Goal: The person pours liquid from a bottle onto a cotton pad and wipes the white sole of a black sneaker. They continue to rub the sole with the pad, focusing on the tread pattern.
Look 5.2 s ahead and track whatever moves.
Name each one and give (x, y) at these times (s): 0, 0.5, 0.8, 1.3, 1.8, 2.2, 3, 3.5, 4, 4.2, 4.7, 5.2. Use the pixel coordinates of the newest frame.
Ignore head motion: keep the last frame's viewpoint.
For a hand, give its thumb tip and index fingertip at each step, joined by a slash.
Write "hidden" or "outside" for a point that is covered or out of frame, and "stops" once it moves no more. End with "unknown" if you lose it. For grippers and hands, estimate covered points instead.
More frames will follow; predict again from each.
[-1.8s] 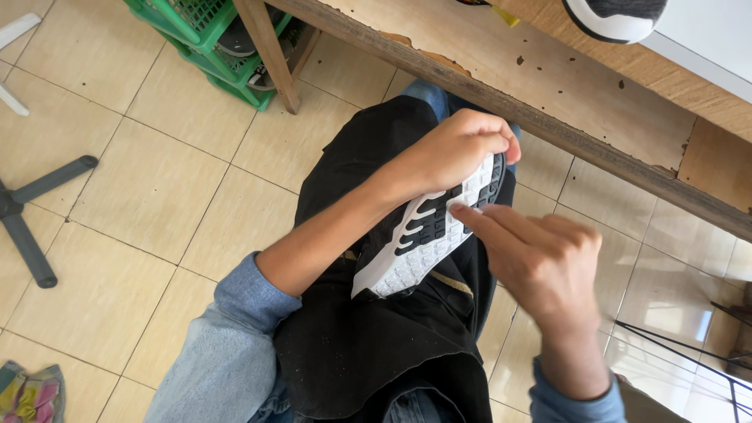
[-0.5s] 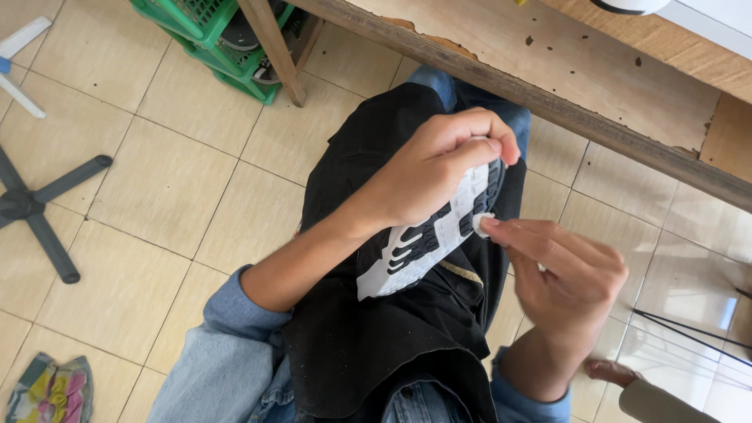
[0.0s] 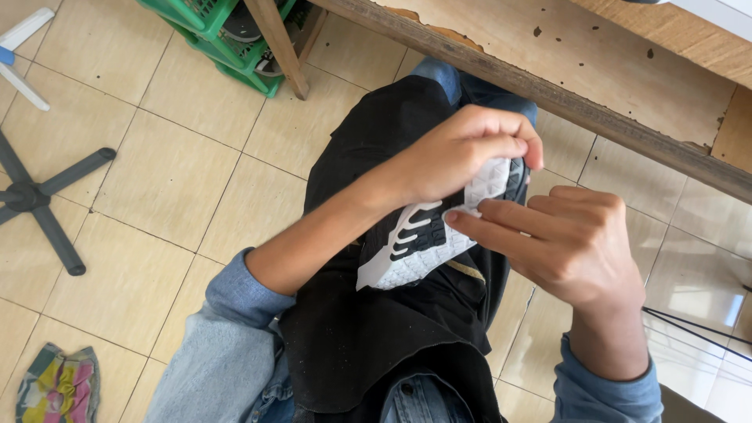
black sneaker with white sole: (432, 227) (425, 213) (427, 216) (424, 216) (428, 218) (434, 220) (427, 208) (426, 214) (428, 215) (427, 213) (428, 218) (420, 207)
small white cotton pad: (455, 213) (442, 200) (446, 199) (446, 223) (456, 207) (470, 211) (489, 206) (443, 203) (455, 208) (478, 197) (471, 204) (440, 207)
left hand: (527, 149)/(534, 180) (491, 120)/(508, 143) (497, 126)/(511, 150) (492, 128)/(507, 151) (496, 128)/(509, 152) (514, 139)/(522, 163) (491, 127)/(505, 147) (497, 127)/(511, 149) (495, 128)/(508, 152) (493, 125)/(504, 149) (504, 131)/(514, 156) (478, 111)/(491, 132)
right hand: (489, 204)/(459, 222) (464, 214)/(440, 213) (468, 217)/(446, 215) (473, 233)/(455, 229) (473, 206)/(457, 213) (484, 217)/(468, 224) (507, 218)/(493, 221) (465, 209)/(443, 214) (483, 204)/(450, 217) (497, 194)/(466, 207) (484, 204)/(461, 216) (468, 217)/(438, 217)

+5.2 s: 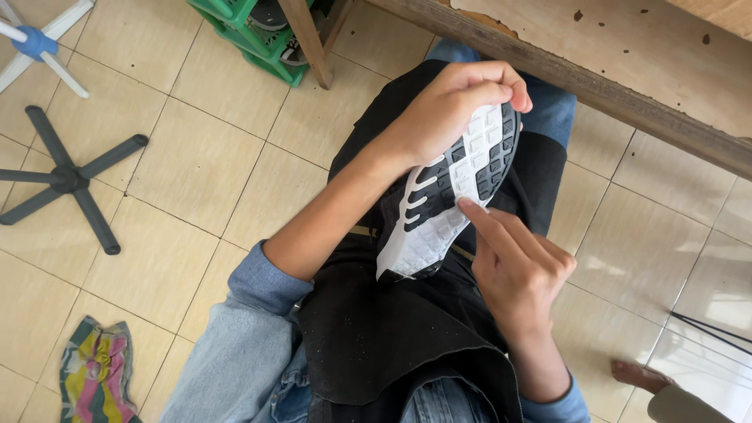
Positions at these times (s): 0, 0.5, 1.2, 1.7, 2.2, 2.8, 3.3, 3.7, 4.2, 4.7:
small white cotton pad: (465, 199) (467, 199) (496, 195) (496, 197) (481, 189) (486, 188) (487, 184) (483, 187) (478, 197) (458, 198)
left hand: (511, 97)/(524, 119) (522, 102)/(534, 126) (523, 109)/(533, 134) (522, 108)/(534, 132) (516, 103)/(523, 130) (522, 109)/(531, 136) (518, 107)/(528, 134) (515, 106)/(519, 134) (508, 101)/(517, 124) (516, 101)/(524, 124)
right hand: (495, 209)/(463, 209) (493, 207)/(467, 209) (513, 196)/(486, 207) (507, 198)/(486, 210) (507, 198)/(479, 199) (509, 188)/(479, 199) (503, 196)/(486, 199) (502, 195)/(485, 199) (508, 213)/(480, 206) (485, 213)/(463, 210)

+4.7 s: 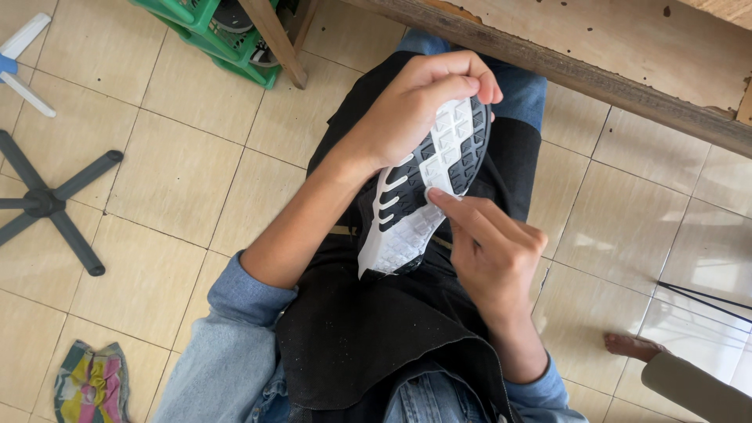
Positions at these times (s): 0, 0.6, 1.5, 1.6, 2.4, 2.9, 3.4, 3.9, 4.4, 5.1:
small white cotton pad: (432, 192) (451, 204) (448, 196) (447, 194) (449, 179) (451, 185) (457, 186) (434, 172) (447, 177) (463, 168)
left hand: (480, 89)/(490, 112) (473, 91)/(479, 115) (474, 91)/(479, 115) (472, 89)/(476, 114) (475, 86)/(482, 111) (483, 93)/(491, 118) (475, 91)/(481, 114) (478, 93)/(488, 117) (488, 99)/(500, 121) (494, 96)/(513, 117)
right hand: (461, 204)/(438, 203) (477, 210)/(458, 215) (480, 205)/(453, 209) (478, 207)/(450, 207) (477, 184)/(451, 191) (478, 194)/(455, 200) (472, 200)/(457, 202) (468, 174)/(443, 184) (473, 186)/(455, 191) (489, 177)/(470, 179)

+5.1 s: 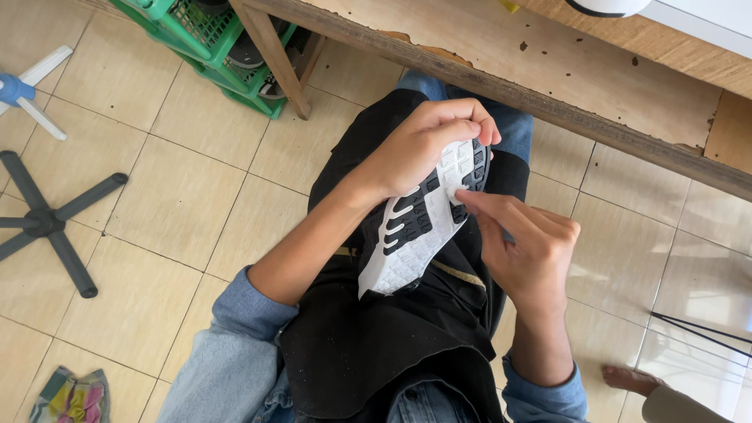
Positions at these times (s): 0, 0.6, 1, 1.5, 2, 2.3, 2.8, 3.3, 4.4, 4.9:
black sneaker with white sole: (423, 220) (424, 223) (421, 224) (421, 224) (424, 230) (424, 231) (424, 235) (424, 237) (424, 239) (426, 243)
small white cotton pad: (457, 194) (464, 202) (457, 208) (456, 201) (468, 200) (452, 198) (465, 204) (495, 199) (473, 212) (484, 192)
left hand: (483, 131)/(500, 149) (485, 143)/(499, 163) (480, 140)/(496, 159) (478, 139)/(494, 158) (485, 150)/(487, 175) (485, 153)/(491, 175) (492, 156)/(497, 179) (491, 161)/(497, 185) (492, 164)/(497, 188) (502, 162)/(524, 192)
right hand: (481, 202)/(463, 203) (488, 207)/(473, 210) (480, 218)/(459, 219) (480, 215)/(457, 210) (495, 205)/(475, 210) (485, 200)/(462, 211) (495, 208)/(473, 213) (518, 204)/(505, 206) (507, 217)/(480, 225) (509, 193)/(495, 202)

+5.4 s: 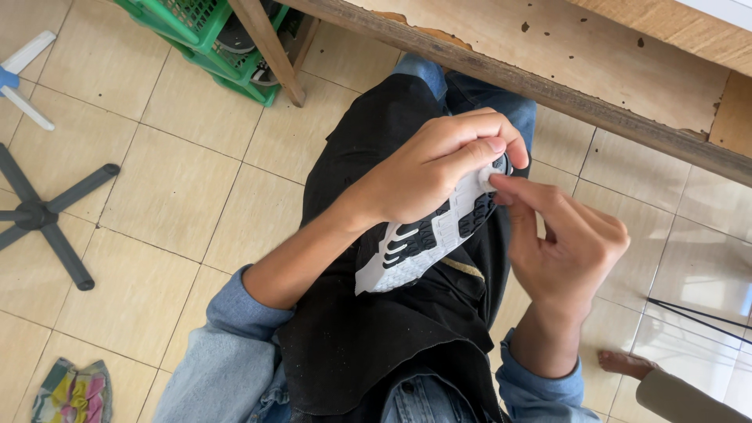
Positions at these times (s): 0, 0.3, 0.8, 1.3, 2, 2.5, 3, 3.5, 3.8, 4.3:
black sneaker with white sole: (425, 233) (428, 230) (423, 229) (426, 229) (430, 240) (427, 242) (428, 238) (424, 230) (395, 194) (409, 201)
small white cotton pad: (488, 177) (479, 188) (474, 187) (457, 200) (487, 186) (504, 187) (487, 190) (484, 185) (467, 201) (439, 189)
left hand: (504, 146)/(524, 178) (502, 138)/(522, 174) (501, 138)/(519, 175) (502, 135)/(520, 177) (511, 147)/(535, 187) (515, 150)/(539, 192) (512, 144)/(538, 187) (505, 134)/(523, 176) (478, 140)/(469, 139) (483, 147)/(485, 141)
right hand: (516, 182)/(499, 186) (501, 193)/(490, 199) (504, 189)/(483, 199) (482, 204)/(473, 209) (512, 189)/(499, 198) (522, 187)/(516, 193) (515, 188)/(500, 199) (509, 184)/(498, 185) (483, 210)/(478, 202) (465, 201)/(439, 203)

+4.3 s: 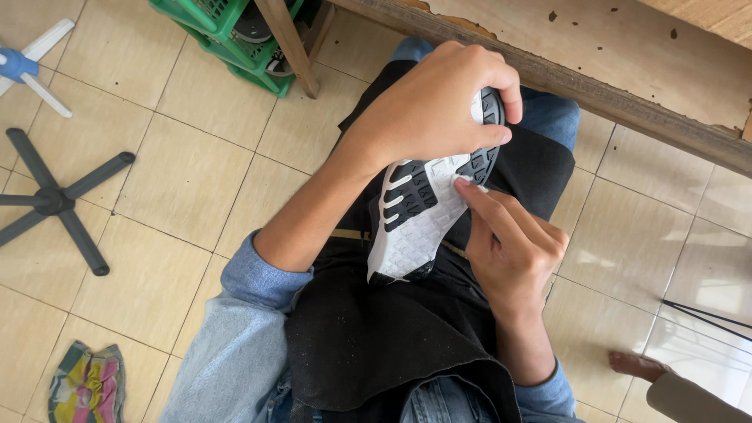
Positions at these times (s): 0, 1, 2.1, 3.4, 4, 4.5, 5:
small white cotton pad: (462, 181) (458, 183) (459, 200) (449, 198) (467, 215) (444, 202) (444, 188)
left hand: (509, 139)/(512, 132) (505, 132)/(508, 130) (493, 122)/(498, 123) (495, 122)/(499, 126) (504, 125)/(507, 132) (499, 120)/(504, 130) (487, 110)/(494, 118)
right hand: (488, 194)/(462, 195) (481, 205)/(458, 195) (487, 210)/(465, 205) (473, 210)/(453, 206) (481, 241)/(463, 231) (462, 213)/(447, 214) (484, 197)/(451, 196)

